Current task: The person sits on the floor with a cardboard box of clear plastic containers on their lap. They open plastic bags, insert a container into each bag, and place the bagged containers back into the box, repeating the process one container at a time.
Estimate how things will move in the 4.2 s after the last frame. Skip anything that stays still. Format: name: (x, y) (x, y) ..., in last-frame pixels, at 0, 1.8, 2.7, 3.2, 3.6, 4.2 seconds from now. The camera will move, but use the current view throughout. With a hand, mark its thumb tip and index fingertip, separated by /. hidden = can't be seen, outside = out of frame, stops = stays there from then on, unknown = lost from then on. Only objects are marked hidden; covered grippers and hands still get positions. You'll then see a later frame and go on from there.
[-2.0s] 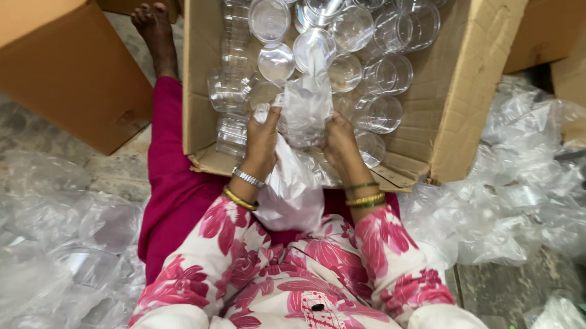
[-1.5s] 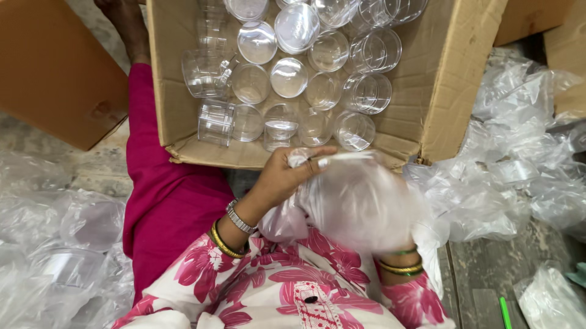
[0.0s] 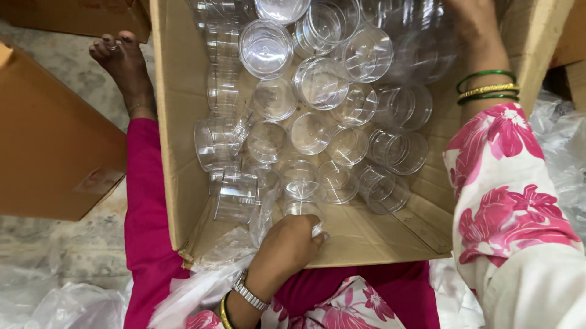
bunch of plastic bags: (201, 288) (213, 282) (213, 283) (250, 272) (308, 295) (324, 310)
open cardboard box of containers: (325, 119) (345, 120) (340, 121) (342, 166) stops
left hand: (321, 235)/(313, 227) (334, 241)/(319, 237) (336, 238)/(320, 229) (264, 237)/(270, 215) (263, 259)/(294, 207) (328, 259)/(315, 230)
right hand: (426, 6)/outside (351, 109)/(355, 84) (332, 51)/(360, 26) (316, 168)/(347, 137) (330, 261)/(331, 249) (356, 262)/(352, 241)

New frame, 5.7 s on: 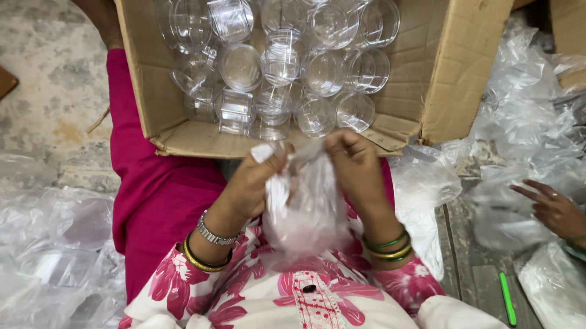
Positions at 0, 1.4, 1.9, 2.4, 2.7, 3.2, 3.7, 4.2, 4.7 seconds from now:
bunch of plastic bags: (295, 206) (293, 189) (280, 172) (283, 184) (284, 186) (280, 195) (281, 200) (275, 192) (264, 165)
thin clear plastic bag: (311, 196) (356, 183) (481, 163) hidden hidden hidden hidden hidden hidden
clear plastic container: hidden (361, 206) (463, 172) hidden hidden hidden hidden hidden hidden
thin clear plastic bag: hidden hidden hidden hidden (297, 138) (295, 175) (304, 169) (292, 122) (269, 121)
left hand: (281, 150)/(292, 159) (322, 142)/(327, 135) (283, 122)/(292, 98) (248, 127)/(273, 90) (280, 147)/(272, 112) (281, 152)/(275, 144) (256, 139)/(275, 148) (270, 115)/(263, 117) (267, 111)/(271, 109)
right hand: (332, 134)/(327, 141) (372, 130)/(358, 127) (553, 127)/(549, 122) (309, 143)/(312, 137) (315, 138)/(316, 132) (319, 151)/(319, 141) (362, 112)/(351, 117) (298, 83)/(291, 69) (308, 98)/(305, 98)

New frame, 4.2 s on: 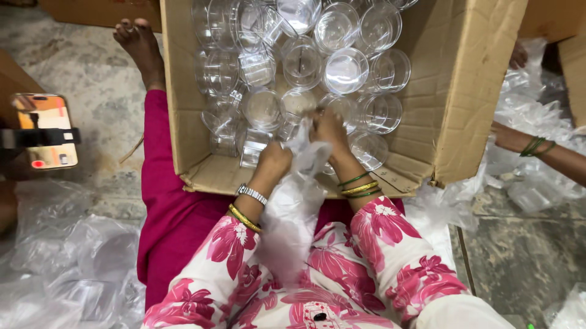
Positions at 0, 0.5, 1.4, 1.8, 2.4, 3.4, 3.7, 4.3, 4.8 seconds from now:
bunch of plastic bags: (288, 224) (280, 199) (284, 239) (280, 248) (266, 239) (273, 251) (271, 239) (262, 233) (279, 212)
thin clear plastic bag: (307, 155) (286, 156) (466, 202) (510, 205) stops
clear plastic container: hidden (284, 161) (456, 211) (509, 208) stops
thin clear plastic bag: hidden hidden (255, 288) (251, 314) (223, 299) (237, 254) (243, 238) (291, 133) (301, 129)
left hand: (287, 149)/(280, 151) (285, 148)/(288, 146) (285, 189)/(287, 161) (290, 203)/(296, 181) (274, 197)/(264, 180) (267, 178)/(271, 182) (273, 170)/(276, 177) (275, 134)/(275, 131) (273, 145)/(264, 142)
right hand: (314, 121)/(309, 109) (324, 138)/(321, 137) (516, 176)/(516, 166) (284, 245)/(282, 199) (279, 230)/(280, 202) (313, 180)/(303, 170) (306, 176)/(306, 181) (348, 113)/(351, 93) (297, 122)/(297, 116)

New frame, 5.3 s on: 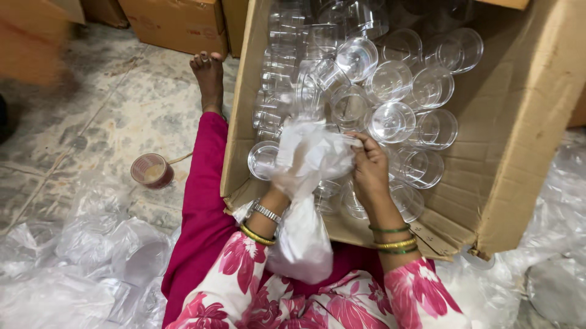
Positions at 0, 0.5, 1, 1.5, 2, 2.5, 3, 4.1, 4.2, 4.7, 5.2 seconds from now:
bunch of plastic bags: (300, 238) (322, 274) (318, 256) (330, 269) (312, 290) (314, 302) (302, 239) outside outside (267, 276) (278, 256)
thin clear plastic bag: (313, 155) (386, 261) (528, 284) hidden hidden hidden hidden hidden hidden hidden hidden
clear plastic container: (311, 155) (385, 294) (522, 295) hidden hidden hidden hidden hidden hidden hidden hidden
thin clear plastic bag: hidden hidden hidden hidden (328, 262) (331, 278) (336, 184) (233, 318) (190, 318) hidden hidden
clear plastic container: hidden hidden hidden hidden hidden hidden (322, 154) outside outside hidden hidden
left hand: (315, 161)/(313, 160) (359, 198)/(361, 202) (323, 206)/(330, 181) (338, 230)/(347, 188) (323, 233)/(315, 225) (311, 234)/(318, 246) (312, 158)/(312, 155) (201, 276)/(209, 255) (146, 306)/(145, 279) (240, 220)/(262, 185) (291, 223)/(283, 192)
right hand: (354, 145)/(348, 135) (401, 225)/(393, 213) (572, 268)/(565, 270) (360, 229)/(358, 217) (358, 237)/(359, 219) (376, 223)/(371, 237) (343, 154)/(346, 149) (308, 270)/(299, 264) (290, 270)/(282, 264) (284, 240)/(284, 222) (316, 224)/(313, 202)

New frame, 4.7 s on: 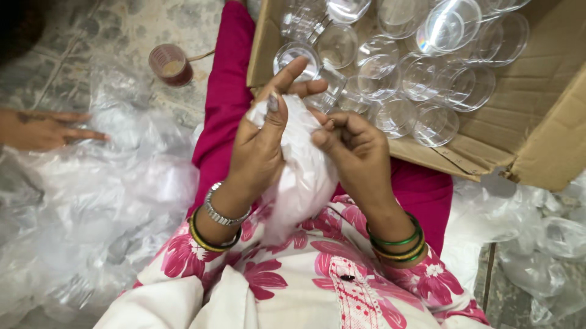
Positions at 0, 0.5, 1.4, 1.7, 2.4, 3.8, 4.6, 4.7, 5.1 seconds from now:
bunch of plastic bags: (295, 169) (305, 156) (307, 179) (312, 188) (294, 170) (74, 192) (329, 157) (324, 165) (329, 162)
thin clear plastic bag: hidden hidden (321, 164) (314, 166) (327, 121) (145, 183) (196, 143) stops
clear plastic container: hidden (330, 85) (330, 85) (330, 85) (326, 91) (160, 185) hidden hidden hidden
thin clear plastic bag: hidden hidden hidden hidden hidden hidden (359, 127) (355, 140) (355, 135)
left hand: (275, 100)/(300, 69) (323, 123)/(316, 91) (315, 127)/(307, 117) (309, 117)/(312, 126) (313, 98)/(311, 101) (124, 176)/(124, 151) (342, 111)/(337, 82) (347, 119)/(339, 101) (348, 82)/(350, 102)
right hand: (313, 139)/(314, 122) (348, 128)/(346, 107) (359, 137)/(360, 124) (352, 139)/(349, 138) (334, 106)/(343, 102) (234, 180)/(219, 169) (384, 129)/(382, 109) (384, 128)/(386, 109) (394, 106)/(383, 112)

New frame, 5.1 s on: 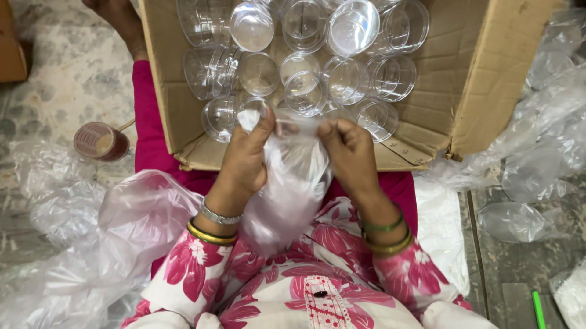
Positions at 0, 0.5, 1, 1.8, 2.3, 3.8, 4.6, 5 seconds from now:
bunch of plastic bags: (279, 196) (289, 178) (287, 167) (114, 291) (197, 221) (290, 199) (362, 209) (322, 173)
thin clear plastic bag: (298, 160) (297, 118) (295, 100) (151, 297) hidden hidden hidden hidden
clear plastic container: (304, 96) (300, 77) (296, 86) (152, 306) hidden hidden hidden hidden
thin clear plastic bag: hidden hidden hidden hidden hidden (331, 143) (485, 159) (339, 101)
left hand: (270, 114)/(281, 131) (282, 92)/(274, 88) (274, 69)/(270, 71) (61, 218)/(63, 211) (124, 182)/(148, 127) (288, 112)/(285, 111) (420, 131)/(406, 135) (316, 88)/(311, 96)
right hand: (325, 120)/(318, 127) (320, 95)/(319, 82) (319, 82)/(314, 67) (149, 260)/(142, 272) (221, 182)/(222, 161) (362, 112)/(363, 102) (489, 133)/(487, 131) (353, 81)/(358, 77)

